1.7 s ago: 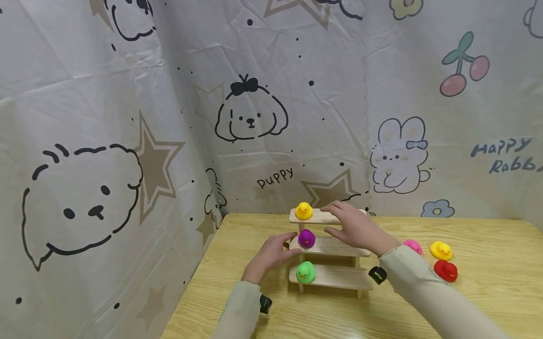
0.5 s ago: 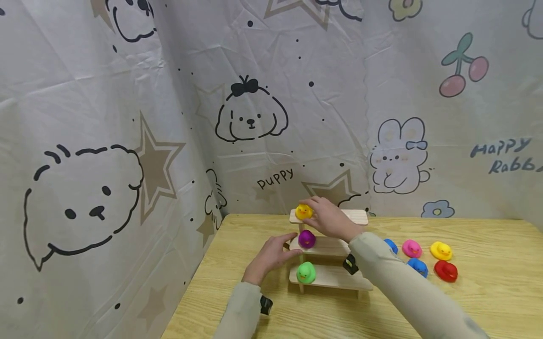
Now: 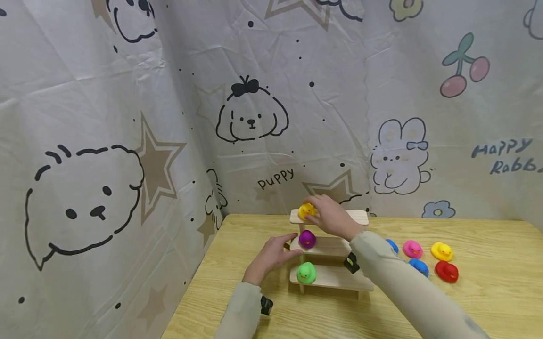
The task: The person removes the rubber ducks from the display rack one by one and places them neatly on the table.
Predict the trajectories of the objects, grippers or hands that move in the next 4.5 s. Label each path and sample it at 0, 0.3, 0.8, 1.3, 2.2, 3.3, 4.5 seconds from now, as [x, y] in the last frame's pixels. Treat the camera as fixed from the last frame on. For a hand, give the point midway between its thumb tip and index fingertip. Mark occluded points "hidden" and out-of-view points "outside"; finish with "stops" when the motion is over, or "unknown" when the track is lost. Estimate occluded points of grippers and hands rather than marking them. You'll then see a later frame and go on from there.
yellow rubber duck: [306, 211] [318, 212] [347, 218] [372, 232] [403, 254] [404, 290] [398, 288]
right hand: [302, 209] [313, 210] [340, 214] [364, 228] [396, 253] [397, 288] [395, 286]

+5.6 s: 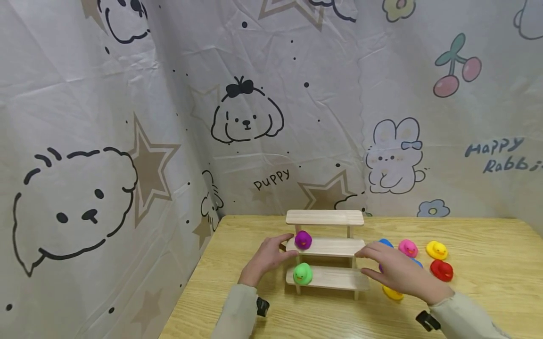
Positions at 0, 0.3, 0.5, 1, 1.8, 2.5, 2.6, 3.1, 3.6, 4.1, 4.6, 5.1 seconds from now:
purple rubber duck: [303, 240] [303, 240] [303, 240] [303, 240] [303, 240] [305, 242] [308, 242] [328, 246] [360, 249] [394, 254] [412, 265] [419, 273]
right hand: [356, 263] [340, 255] [331, 251] [313, 240] [300, 238] [301, 240] [303, 241] [324, 245] [356, 247] [388, 255] [405, 264] [411, 273]

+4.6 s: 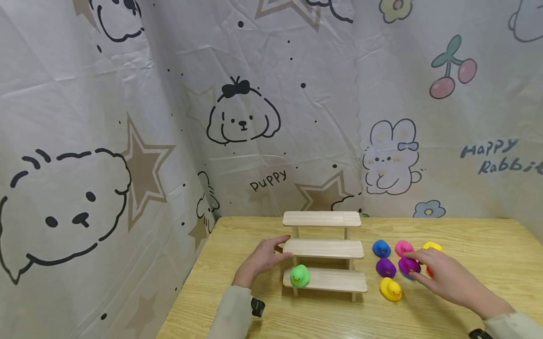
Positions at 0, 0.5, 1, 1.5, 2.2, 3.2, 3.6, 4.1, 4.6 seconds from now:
purple rubber duck: [409, 266] [415, 274] [418, 284] [418, 292] stops
right hand: [402, 265] [408, 274] [410, 286] [410, 293] [408, 293] [406, 289] [391, 285] [364, 284] [347, 280]

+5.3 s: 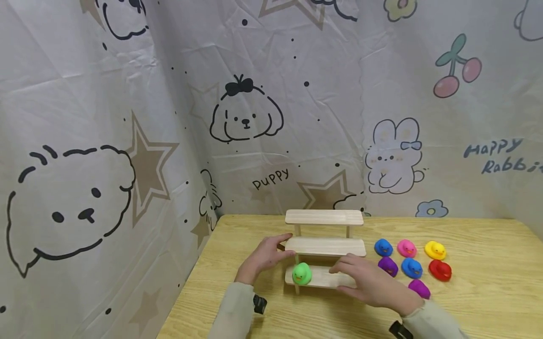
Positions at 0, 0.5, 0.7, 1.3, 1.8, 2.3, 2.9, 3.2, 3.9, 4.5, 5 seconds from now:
green rubber duck: [301, 274] [301, 274] [301, 274] [302, 274] [301, 275] [302, 274] [307, 275] [317, 273] [344, 260] [359, 257] [387, 250]
right hand: [330, 278] [317, 277] [312, 276] [302, 273] [297, 273] [296, 273] [302, 272] [311, 270] [339, 259] [354, 255] [382, 248]

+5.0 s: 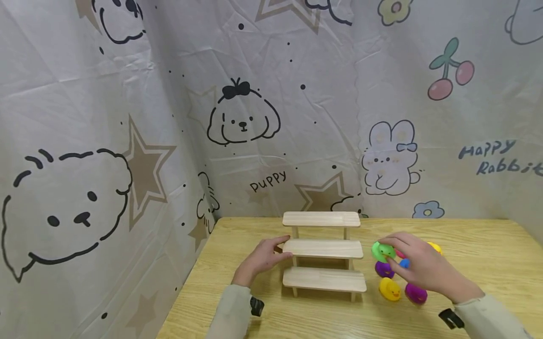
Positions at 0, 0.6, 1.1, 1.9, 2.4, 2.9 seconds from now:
green rubber duck: [384, 251] [417, 259] [433, 270] [443, 278] [448, 288] [449, 294]
right hand: [378, 249] [411, 258] [425, 268] [433, 276] [438, 286] [440, 293]

